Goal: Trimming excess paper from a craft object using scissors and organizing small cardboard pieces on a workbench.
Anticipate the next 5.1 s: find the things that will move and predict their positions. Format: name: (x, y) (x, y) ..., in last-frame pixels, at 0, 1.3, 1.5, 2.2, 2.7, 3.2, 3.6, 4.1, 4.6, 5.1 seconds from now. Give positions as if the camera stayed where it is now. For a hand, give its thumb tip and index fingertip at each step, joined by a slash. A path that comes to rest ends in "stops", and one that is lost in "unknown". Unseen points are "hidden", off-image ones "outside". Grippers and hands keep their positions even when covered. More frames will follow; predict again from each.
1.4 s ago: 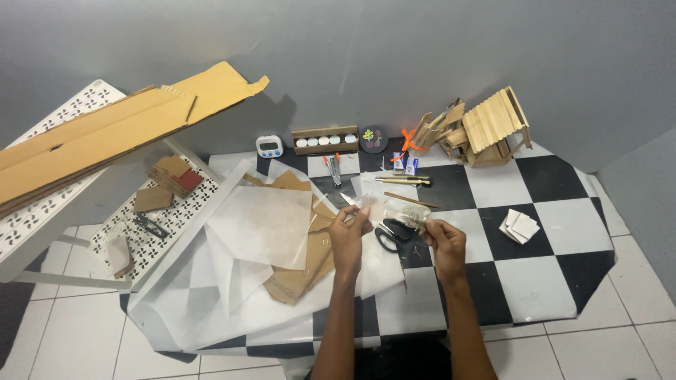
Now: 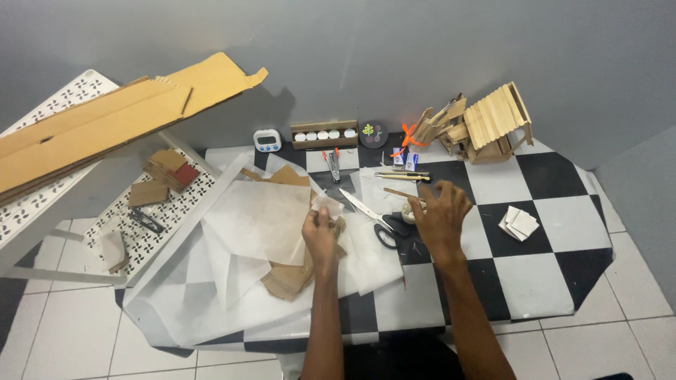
small paper-covered cardboard square: (328, 207) (325, 205) (309, 205) (355, 211) (365, 218) (353, 214) (351, 216) (361, 218) (359, 217) (364, 213)
clear plastic glue cup: (413, 212) (420, 210) (420, 210) (420, 210) (426, 206) (443, 200) (443, 200) (441, 195) (401, 191) (397, 191)
small translucent paper offcut: (376, 187) (376, 196) (373, 187) (307, 203) stops
left hand: (325, 207)/(329, 209) (321, 206)/(324, 208) (307, 207)/(310, 209) (354, 210)/(352, 212) (361, 216)/(359, 221) (349, 214)/(348, 218) (348, 215)/(347, 219) (356, 216)/(355, 220) (354, 217)/(354, 220) (362, 213)/(360, 210)
right hand: (413, 199)/(421, 193) (384, 212)/(380, 204) (378, 199)/(375, 192) (376, 222)/(378, 217) (412, 211)/(432, 211) (393, 250)/(402, 228) (387, 254)/(377, 245) (427, 199)/(449, 197) (400, 206)/(408, 193) (439, 210)/(439, 202)

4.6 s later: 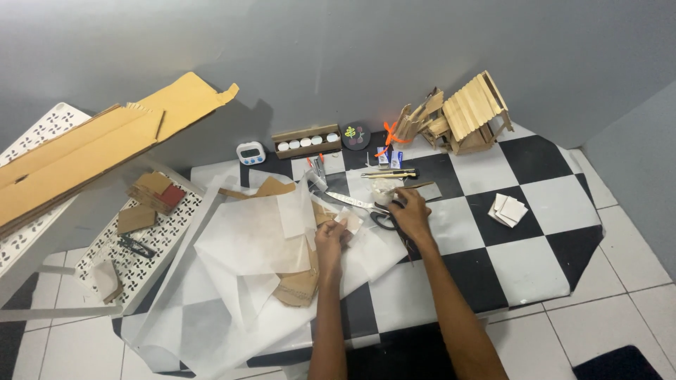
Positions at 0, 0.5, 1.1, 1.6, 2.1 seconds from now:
small paper-covered cardboard square: (349, 221) (353, 217) (373, 220) stops
left hand: (344, 222)/(343, 224) (350, 217)/(348, 214) (362, 222)/(359, 215) (375, 220)/(372, 215) (373, 219)/(368, 216)
right hand: (388, 206)/(395, 191) (426, 206)/(426, 198) (372, 221)/(373, 216) (369, 228)/(383, 211) (375, 224)/(380, 206)

